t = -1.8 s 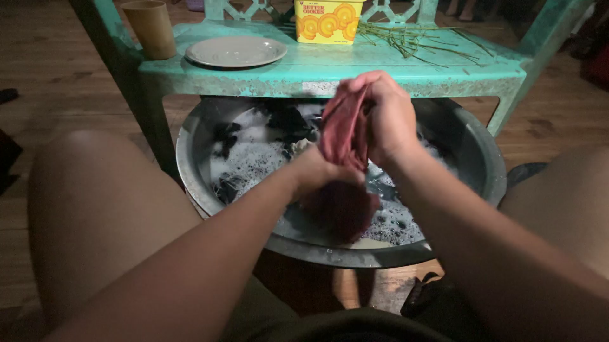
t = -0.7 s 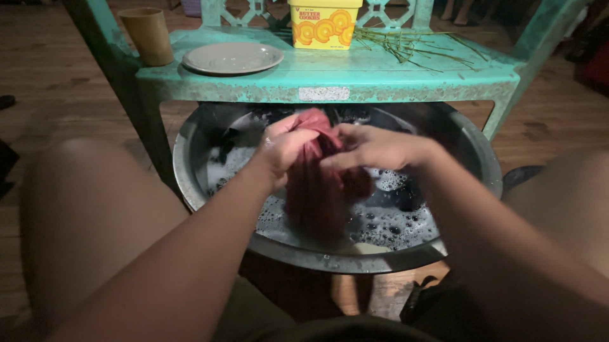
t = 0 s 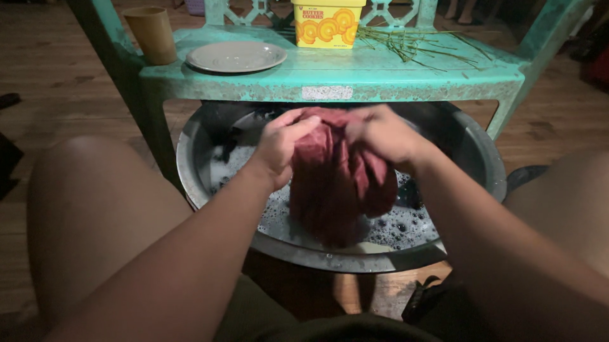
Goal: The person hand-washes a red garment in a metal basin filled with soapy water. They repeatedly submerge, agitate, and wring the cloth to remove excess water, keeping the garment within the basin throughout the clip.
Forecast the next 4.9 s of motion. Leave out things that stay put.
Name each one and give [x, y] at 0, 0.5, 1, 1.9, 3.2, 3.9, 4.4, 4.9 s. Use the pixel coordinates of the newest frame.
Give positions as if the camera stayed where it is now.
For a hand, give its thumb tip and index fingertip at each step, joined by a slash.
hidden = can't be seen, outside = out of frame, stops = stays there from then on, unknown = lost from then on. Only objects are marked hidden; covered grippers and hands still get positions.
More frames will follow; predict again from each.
red garment: [335, 171] [346, 166] [338, 216] [336, 175] [340, 175] [342, 179] [337, 181] [335, 200]
left hand: [315, 118]/[324, 107] [348, 170]/[351, 140] [375, 193]/[375, 193] [314, 133]/[317, 113] [328, 131]/[335, 131] [349, 178]/[333, 132] [322, 116]/[351, 139] [339, 128]/[348, 157]
right hand: [352, 136]/[336, 131] [383, 93]/[383, 64] [338, 111]/[341, 133] [331, 145]/[329, 150] [364, 91]/[359, 106] [339, 89]/[331, 96] [390, 62]/[388, 80] [365, 71]/[363, 108]

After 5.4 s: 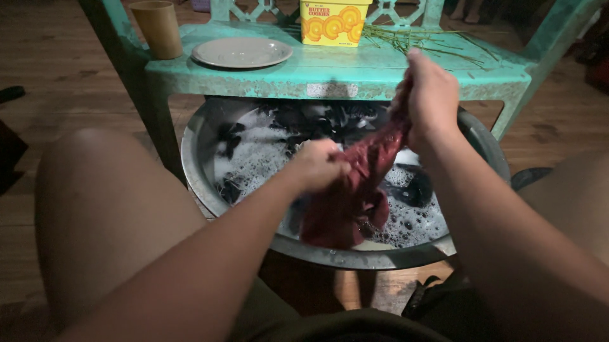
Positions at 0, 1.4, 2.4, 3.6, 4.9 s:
red garment: [352, 185] [348, 203] [355, 157] [349, 170] [343, 203]
left hand: [345, 169]/[339, 160] [389, 182]/[389, 150] [338, 155]/[333, 106] [340, 170]/[333, 164] [365, 190]/[362, 163]
right hand: [415, 52]/[412, 77] [356, 87]/[355, 107] [342, 112]/[333, 106] [388, 71]/[391, 83] [328, 89]/[337, 114]

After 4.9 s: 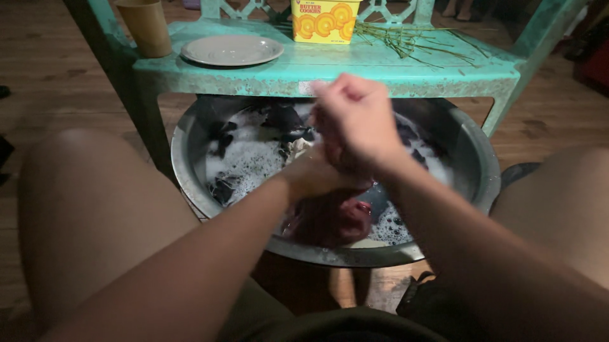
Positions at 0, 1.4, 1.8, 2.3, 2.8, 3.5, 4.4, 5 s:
red garment: [335, 201] [331, 171] [346, 162] [338, 216] [340, 178] [343, 148] [343, 187] [340, 173]
left hand: [358, 188]/[355, 161] [312, 119]/[304, 108] [359, 183]/[360, 160] [371, 179]/[370, 163] [315, 129]/[320, 131] [357, 161]/[351, 149] [345, 171]/[341, 168] [345, 173]/[339, 132]
right hand: [319, 86]/[329, 112] [357, 131]/[357, 135] [370, 75]/[365, 61] [303, 97]/[318, 131] [354, 114]/[352, 126] [356, 80]/[331, 72] [379, 82]/[373, 105] [344, 125]/[336, 125]

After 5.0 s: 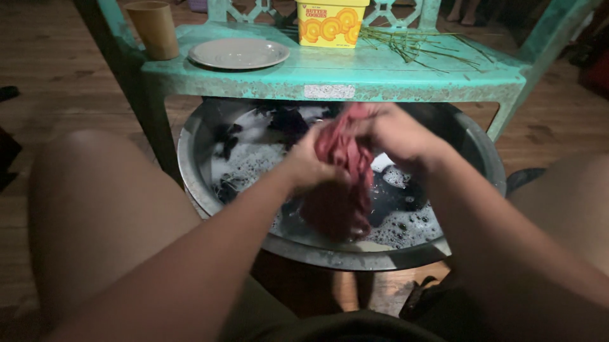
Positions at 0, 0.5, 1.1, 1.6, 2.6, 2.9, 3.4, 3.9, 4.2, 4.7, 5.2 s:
red garment: [341, 176] [338, 153] [341, 213] [343, 181] [354, 182] [344, 223] [361, 180] [336, 178] [349, 170] [354, 157] [334, 178]
left hand: [346, 176]/[339, 135] [325, 156]/[320, 114] [370, 192]/[365, 192] [322, 154]/[324, 150] [365, 196]/[366, 179] [374, 200]/[372, 186] [338, 180]/[341, 180] [315, 120]/[322, 115] [315, 135]/[313, 126] [329, 163]/[326, 145] [305, 116]/[317, 114]
right hand: [345, 129]/[337, 128] [382, 106]/[385, 75] [350, 105]/[349, 124] [365, 131]/[365, 134] [357, 98]/[357, 92] [317, 130]/[321, 141] [388, 90]/[379, 100] [329, 161]/[315, 137] [344, 133]/[343, 133] [366, 109]/[370, 86] [346, 160]/[345, 114]

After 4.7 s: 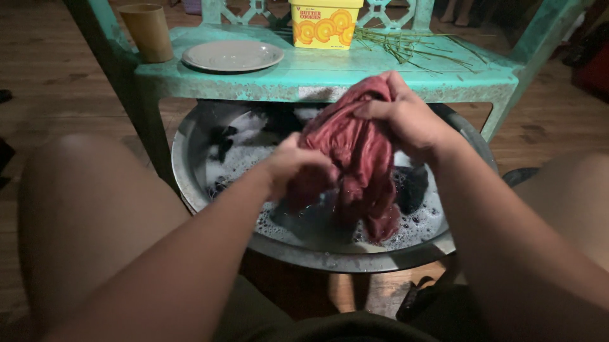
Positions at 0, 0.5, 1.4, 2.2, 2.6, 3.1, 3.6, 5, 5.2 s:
red garment: [352, 157] [332, 177] [340, 181] [327, 192] [349, 196] [350, 210] [356, 177] [350, 209] [345, 185]
left hand: [327, 162]/[324, 144] [303, 116]/[315, 113] [341, 149]/[343, 141] [325, 132]/[329, 133] [366, 190]/[360, 176] [357, 196]/[358, 187] [318, 148]/[323, 143] [354, 194]/[353, 180] [337, 153]/[345, 162]
right hand: [364, 108]/[368, 85] [344, 160]/[343, 114] [379, 79]/[375, 72] [344, 100]/[327, 118] [350, 84]/[345, 99] [352, 93]/[350, 117] [416, 62]/[425, 84] [336, 101]/[335, 115] [366, 98]/[362, 103]

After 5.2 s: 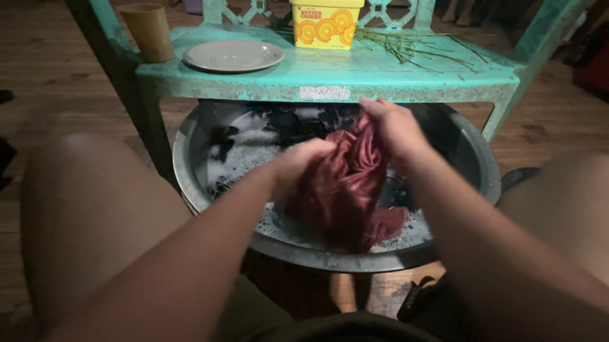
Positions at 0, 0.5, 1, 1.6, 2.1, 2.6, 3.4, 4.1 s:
red garment: [344, 185] [333, 172] [348, 180] [348, 207] [337, 189] [347, 169] [338, 202] [337, 189]
left hand: [336, 153]/[344, 162] [322, 127]/[325, 116] [354, 184]/[355, 167] [367, 193]/[363, 186] [314, 138]/[317, 136] [357, 191]/[358, 157] [362, 187]/[359, 185] [320, 147]/[323, 136]
right hand: [365, 98]/[361, 103] [351, 118]/[339, 113] [363, 105]/[352, 92] [355, 107]/[356, 119] [336, 163]/[328, 148] [360, 95]/[366, 81] [362, 100]/[365, 117] [324, 151]/[331, 141]

